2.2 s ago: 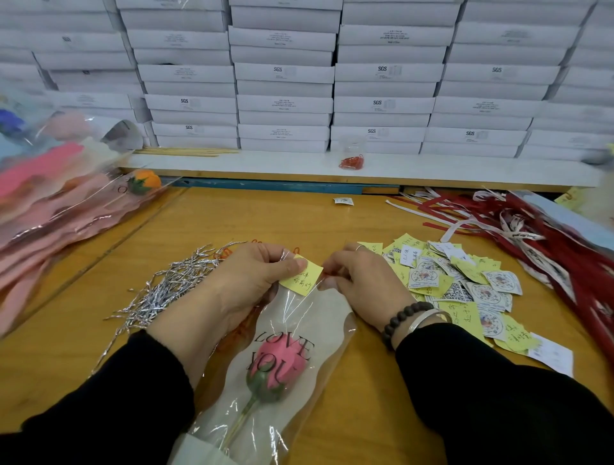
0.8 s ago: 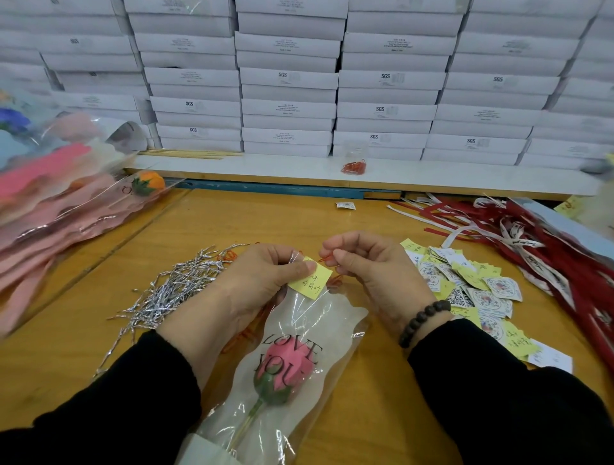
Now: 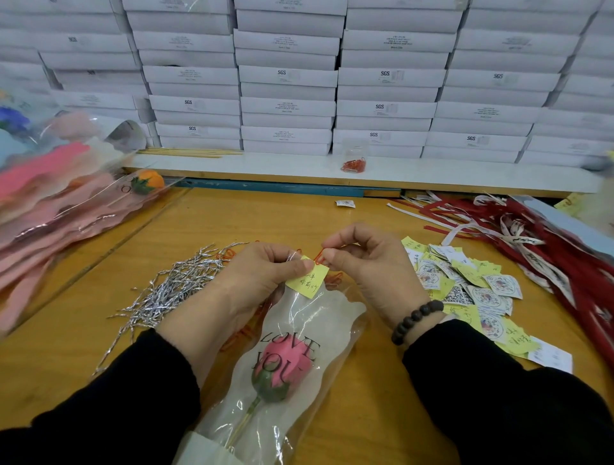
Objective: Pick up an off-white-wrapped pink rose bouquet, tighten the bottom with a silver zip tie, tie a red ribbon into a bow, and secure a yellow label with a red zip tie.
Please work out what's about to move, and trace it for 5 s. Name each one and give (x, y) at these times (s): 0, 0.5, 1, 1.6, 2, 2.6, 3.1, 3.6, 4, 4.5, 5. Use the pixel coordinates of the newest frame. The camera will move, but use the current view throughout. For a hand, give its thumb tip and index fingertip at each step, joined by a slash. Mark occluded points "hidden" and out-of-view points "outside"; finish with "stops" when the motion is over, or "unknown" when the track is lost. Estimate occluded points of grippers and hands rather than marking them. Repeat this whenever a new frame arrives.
off-white-wrapped pink rose bouquet: (263, 395) (263, 396) (262, 396) (260, 393) (260, 392) (276, 373) (323, 349) (314, 288) (301, 261) (428, 154) hidden
yellow label: (308, 279) (306, 281) (303, 283) (297, 279) (298, 280) (323, 253) (375, 232) (271, 185) (208, 179) (326, 96) hidden
red paper clip: (319, 257) (318, 260) (312, 270) (307, 267) (305, 268) (335, 248) (389, 227) (282, 181) (217, 176) hidden hidden
left hand: (313, 266)/(311, 278) (314, 268)/(315, 275) (312, 268)/(316, 270) (309, 261)/(313, 265) (311, 262)/(314, 268) (306, 265)/(301, 270) (321, 345)/(341, 328) (308, 259)/(303, 250) (283, 234)/(274, 229) (272, 222)/(271, 219) unknown
right hand: (319, 252)/(322, 247) (318, 255)/(320, 253) (313, 261)/(316, 263) (308, 267)/(306, 257) (309, 269)/(305, 261) (340, 248)/(335, 241) (398, 226)/(392, 219) (358, 227)/(352, 236) (306, 297)/(330, 284) (458, 187)/(459, 179) unknown

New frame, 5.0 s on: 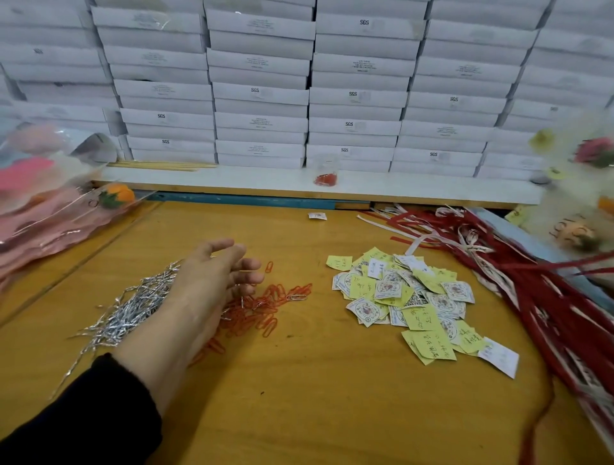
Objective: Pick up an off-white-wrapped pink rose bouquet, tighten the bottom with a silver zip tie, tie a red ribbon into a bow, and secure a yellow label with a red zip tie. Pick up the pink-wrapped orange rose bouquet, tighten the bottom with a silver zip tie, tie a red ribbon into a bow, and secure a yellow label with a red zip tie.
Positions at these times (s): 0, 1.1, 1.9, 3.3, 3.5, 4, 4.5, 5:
pink-wrapped orange rose bouquet: (43, 232) (43, 232) hidden hidden hidden (257, 246) (343, 297) (295, 299)

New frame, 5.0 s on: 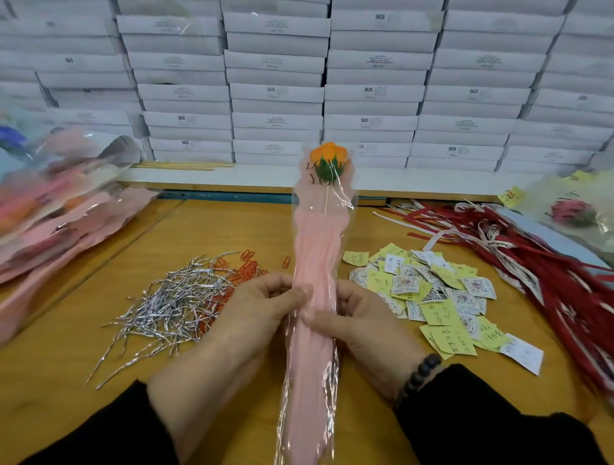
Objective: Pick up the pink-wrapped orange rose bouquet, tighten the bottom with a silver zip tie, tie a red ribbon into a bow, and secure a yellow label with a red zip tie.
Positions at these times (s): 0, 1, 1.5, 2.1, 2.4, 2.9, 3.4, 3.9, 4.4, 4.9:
pink-wrapped orange rose bouquet: (315, 288) (313, 295) (312, 297) (317, 299) (314, 298) (309, 297) (312, 296) (314, 298) stops
left hand: (313, 290)/(316, 291) (303, 288)/(303, 288) (307, 291)/(304, 288) (317, 295)/(311, 298) (312, 292)/(306, 293) (305, 285)/(301, 287) (310, 289)/(305, 288) (315, 295)/(313, 295) (321, 298)/(317, 292) (322, 296)/(323, 294)
right hand: (297, 312)/(294, 295) (309, 303)/(307, 287) (311, 301)/(310, 286) (312, 296)/(313, 282) (312, 294)/(314, 292) (314, 296)/(314, 295) (312, 301)/(317, 298) (312, 303)/(318, 298) (313, 301)/(321, 299) (317, 296)/(314, 292)

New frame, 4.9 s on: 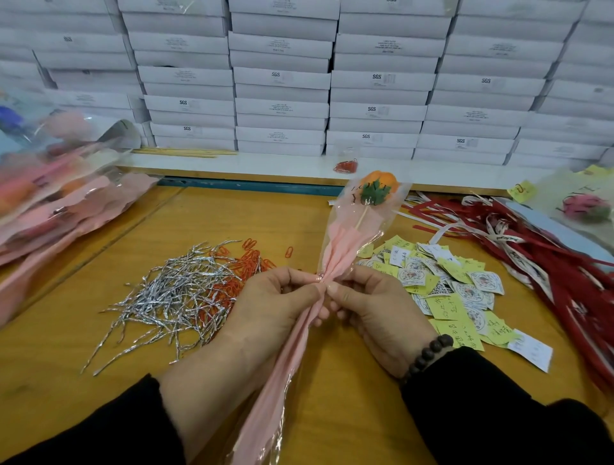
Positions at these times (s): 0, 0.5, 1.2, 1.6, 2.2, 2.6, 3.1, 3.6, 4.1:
pink-wrapped orange rose bouquet: (320, 290) (320, 291) (281, 273) (268, 268) (268, 266) (265, 265) (286, 274) (298, 286) (309, 286)
silver twist tie: hidden hidden hidden hidden hidden (291, 280) (333, 281) (338, 244) (311, 276)
left hand: (326, 287)/(328, 285) (326, 285)/(325, 289) (288, 261)/(286, 267) (276, 256)/(276, 260) (277, 251)/(278, 252) (274, 249)/(274, 253) (293, 264)/(291, 268) (303, 276)/(304, 280) (312, 278)/(314, 284)
right hand: (321, 287)/(319, 283) (320, 287)/(320, 285) (317, 285)/(308, 280) (315, 267)/(304, 254) (259, 285)/(260, 284) (295, 273)/(291, 274) (345, 282)/(348, 286) (344, 254)/(350, 258) (317, 284)/(315, 290)

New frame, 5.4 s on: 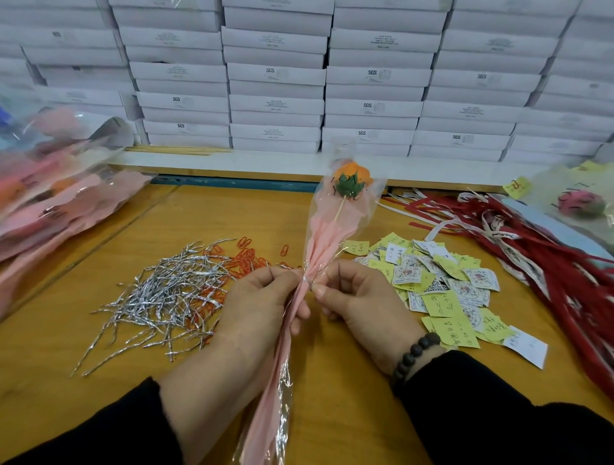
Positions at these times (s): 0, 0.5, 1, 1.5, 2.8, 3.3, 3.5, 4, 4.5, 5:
silver twist tie: (306, 280) (306, 278) (310, 278) (313, 277) (313, 278) (308, 277) (304, 279) (308, 277) (297, 272) (300, 267)
left hand: (299, 270)/(306, 286) (298, 262)/(283, 261) (307, 265)/(316, 286) (313, 277)/(314, 277) (312, 271)/(312, 273) (308, 272)/(309, 274) (302, 269)/(304, 273) (308, 267)/(310, 268) (298, 260)/(300, 266) (307, 268)/(314, 269)
right hand: (309, 289)/(314, 293) (308, 286)/(313, 291) (311, 285)/(311, 288) (314, 282)/(313, 288) (313, 282)/(309, 289) (309, 282)/(315, 280) (307, 287)/(301, 284) (303, 284)/(309, 284) (285, 291)/(284, 286) (294, 297)/(295, 282)

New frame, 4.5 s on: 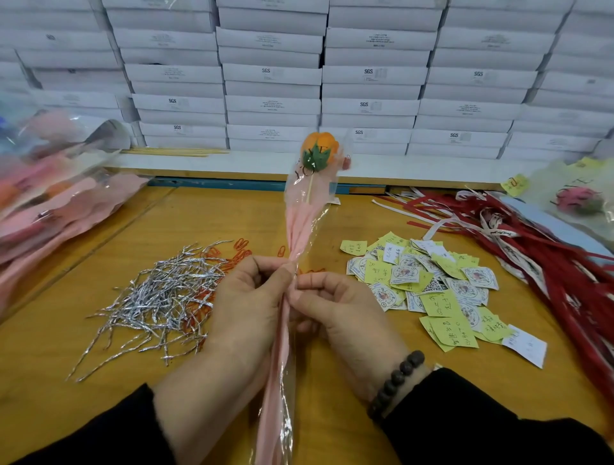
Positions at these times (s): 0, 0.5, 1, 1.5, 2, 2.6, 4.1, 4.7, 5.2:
pink-wrapped orange rose bouquet: (290, 282) (294, 282) (293, 283) (292, 283) (294, 287) (294, 286) (299, 285) (318, 292) (326, 296)
silver twist tie: (294, 273) (296, 268) (295, 269) (296, 269) (296, 273) (296, 272) (300, 267) (320, 281) (327, 283)
red ribbon: hidden hidden hidden hidden (552, 278) (522, 209) (359, 320) (386, 348) (388, 348)
left hand: (294, 262)/(296, 267) (303, 269)/(310, 271) (300, 266)/(307, 272) (299, 267)/(302, 277) (302, 271)/(304, 280) (302, 269)/(304, 282) (304, 264)/(308, 276) (322, 280)/(312, 287) (302, 254)/(323, 297)
right hand: (281, 292)/(280, 288) (290, 299)/(291, 283) (348, 249)/(348, 265) (533, 278)/(543, 276) (554, 276)/(554, 284) (519, 210)/(515, 206) (324, 293)/(327, 289) (315, 273)/(326, 298) (323, 273)/(337, 294)

